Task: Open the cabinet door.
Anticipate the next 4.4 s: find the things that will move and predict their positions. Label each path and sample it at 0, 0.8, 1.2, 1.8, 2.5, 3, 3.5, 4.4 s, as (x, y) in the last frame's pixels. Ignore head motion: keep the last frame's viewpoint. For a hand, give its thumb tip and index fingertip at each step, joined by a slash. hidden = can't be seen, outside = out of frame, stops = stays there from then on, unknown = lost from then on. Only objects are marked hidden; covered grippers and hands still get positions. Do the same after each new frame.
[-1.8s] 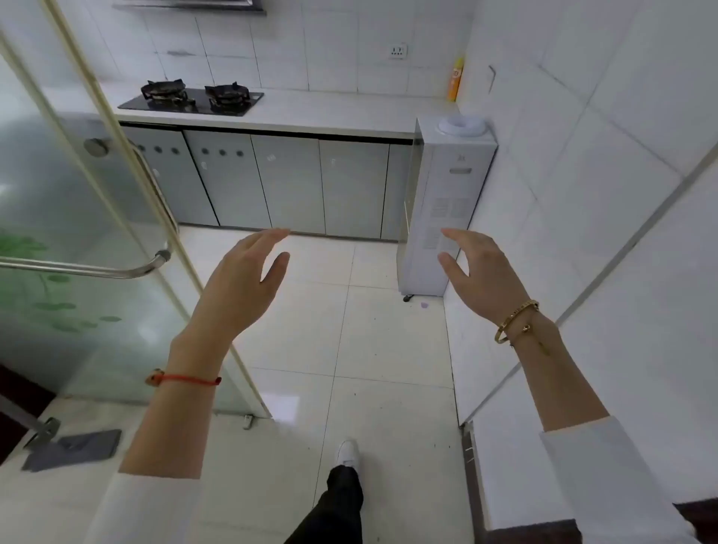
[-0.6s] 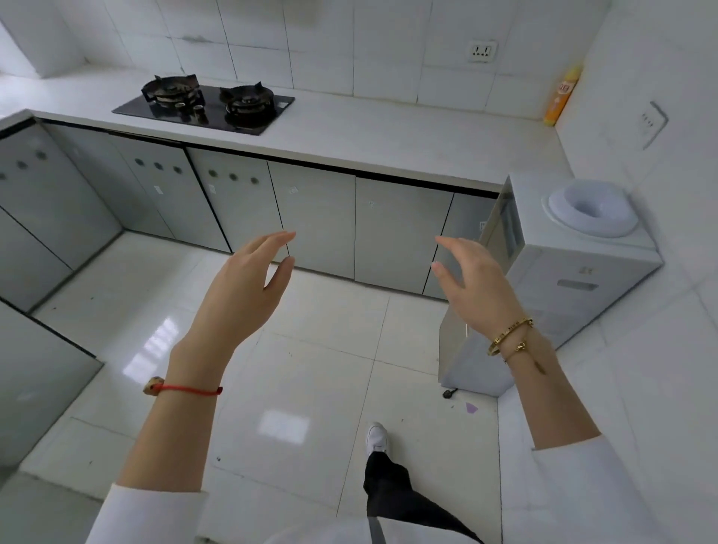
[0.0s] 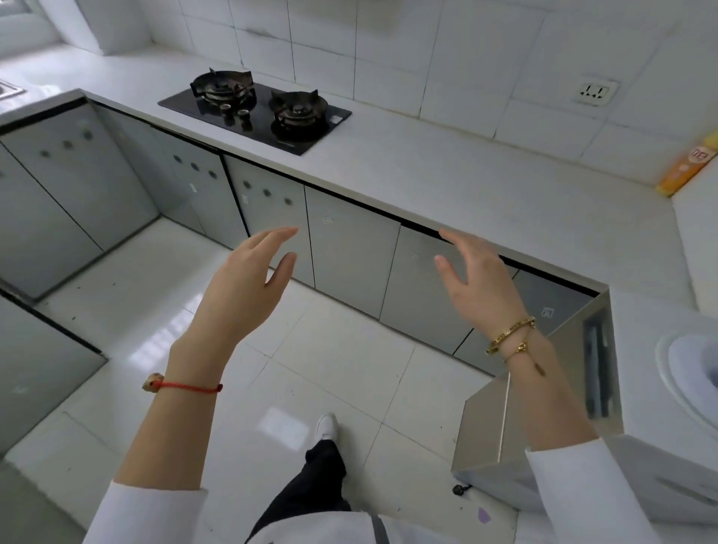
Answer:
grey cabinet door with black trim: (350, 254) (350, 254) (350, 254) (350, 254) (350, 254) (350, 254) (349, 245) (330, 262)
left hand: (292, 255)/(296, 228) (317, 143)/(321, 133) (335, 146)/(338, 138) (345, 215)/(346, 209) (362, 243)/(366, 234) (383, 223)/(387, 216) (385, 224)/(389, 220) (362, 263)/(349, 245)
right hand: (439, 254)/(441, 230) (400, 161)/(403, 152) (410, 162)/(412, 154) (404, 219)/(406, 211) (398, 240)/(401, 229) (396, 232)/(401, 220) (396, 235)/(401, 221) (363, 260)/(361, 246)

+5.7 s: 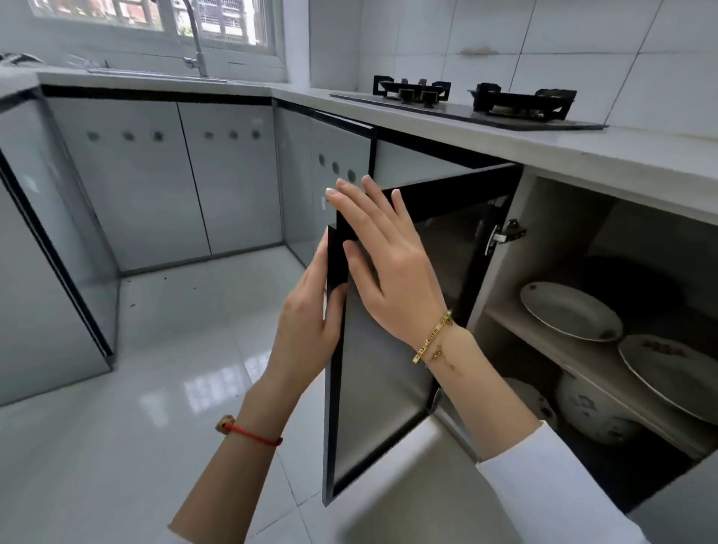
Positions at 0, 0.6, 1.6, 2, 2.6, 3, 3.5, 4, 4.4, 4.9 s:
grey cabinet door with black trim: (404, 342) (394, 328) (367, 289) stops
left hand: (339, 281)/(328, 225) (307, 261)/(301, 204) (533, 296)/(528, 234) outside outside outside outside unknown
right hand: (356, 236)/(343, 191) (321, 219)/(309, 168) (607, 288)/(633, 232) outside outside outside unknown

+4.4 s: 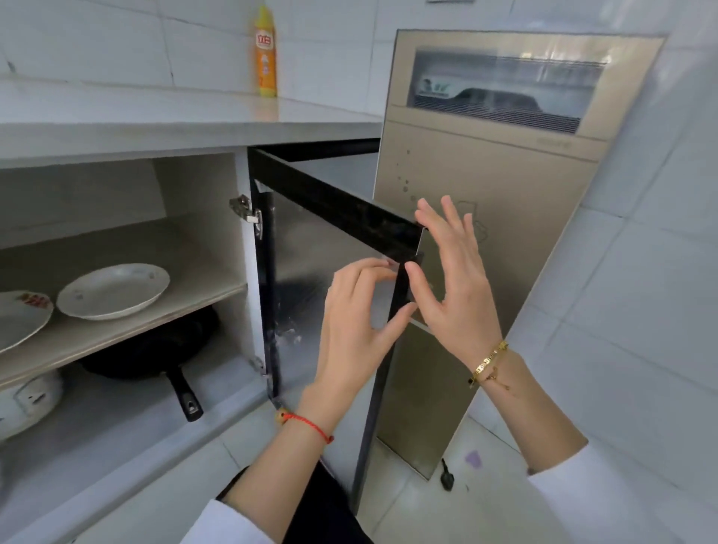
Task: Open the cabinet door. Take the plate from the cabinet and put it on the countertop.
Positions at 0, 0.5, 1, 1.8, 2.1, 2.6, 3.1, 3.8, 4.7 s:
grey cabinet door with black trim: (320, 320) (339, 302) (339, 311) (346, 300) stops
left hand: (413, 302)/(396, 274) (438, 287)/(424, 244) (430, 295)/(421, 244) (54, 334)/(17, 287) outside outside outside outside outside
right hand: (414, 258)/(423, 211) (450, 238)/(458, 198) (442, 234)/(451, 190) (160, 252)/(145, 210) outside outside outside outside outside

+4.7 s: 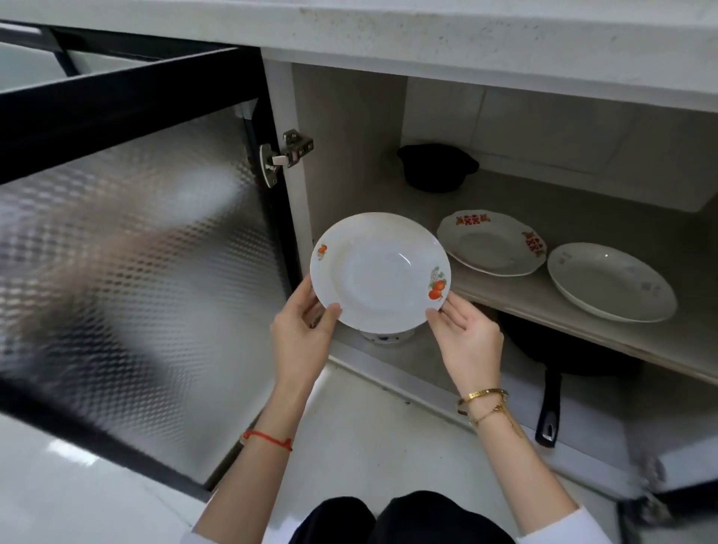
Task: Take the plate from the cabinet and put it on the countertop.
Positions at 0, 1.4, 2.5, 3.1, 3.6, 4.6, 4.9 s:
white round plate with orange fruit motif: (379, 273) outside outside outside (445, 4) stops

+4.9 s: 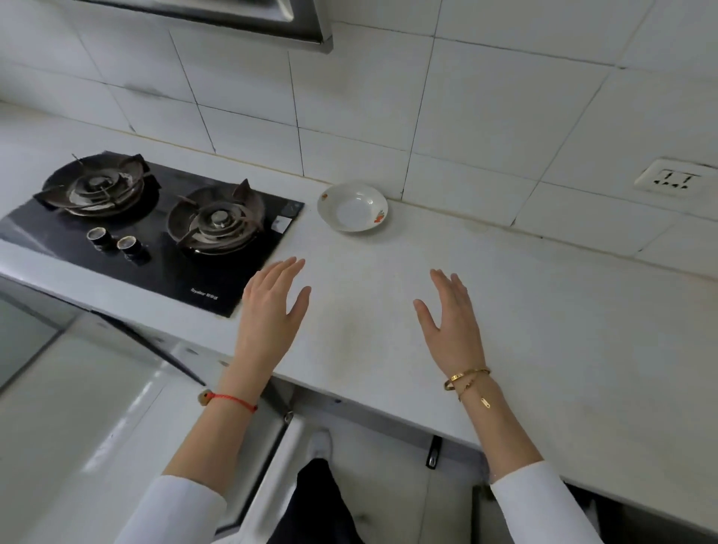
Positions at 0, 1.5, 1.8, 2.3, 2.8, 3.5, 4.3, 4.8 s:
white scalloped plate with red patterns: hidden (387, 386) (387, 386) (387, 386) (387, 386) (386, 383) (365, 435) (350, 448)
left hand: (307, 289)/(300, 264) (306, 466)/(312, 446) (330, 442)/(334, 427) (343, 408)/(343, 396) (361, 377)/(355, 359) (362, 378)/(364, 370) (342, 434)/(335, 415) (327, 452)/(318, 431)
right hand: (420, 299)/(434, 270) (399, 491)/(410, 463) (401, 462)/(411, 442) (398, 420)/(408, 409) (404, 398)/(412, 395) (405, 396)/(408, 396) (387, 450)/(393, 434) (374, 464)/(382, 446)

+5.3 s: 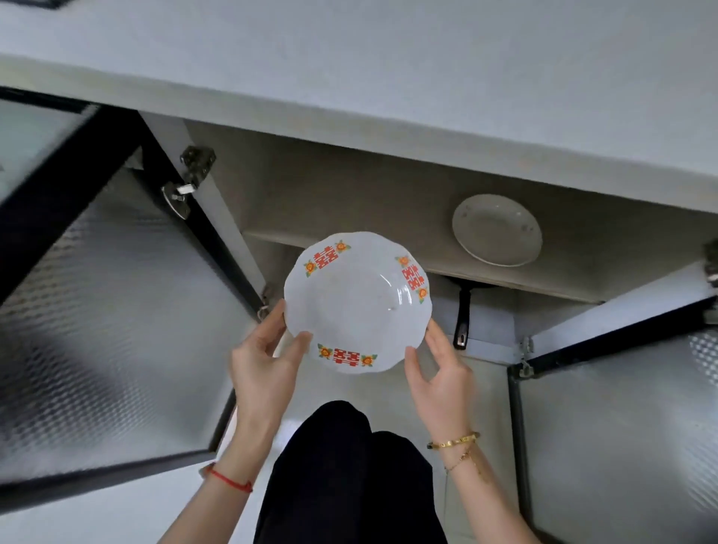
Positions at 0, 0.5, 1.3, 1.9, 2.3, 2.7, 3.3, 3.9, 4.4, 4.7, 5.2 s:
white scalloped plate with red patterns: (358, 302) (387, 342) hidden outside outside outside outside outside stops
left hand: (311, 336)/(289, 302) (244, 452)/(189, 336) unknown
right hand: (408, 351)/(422, 311) (539, 471)/(560, 358) unknown

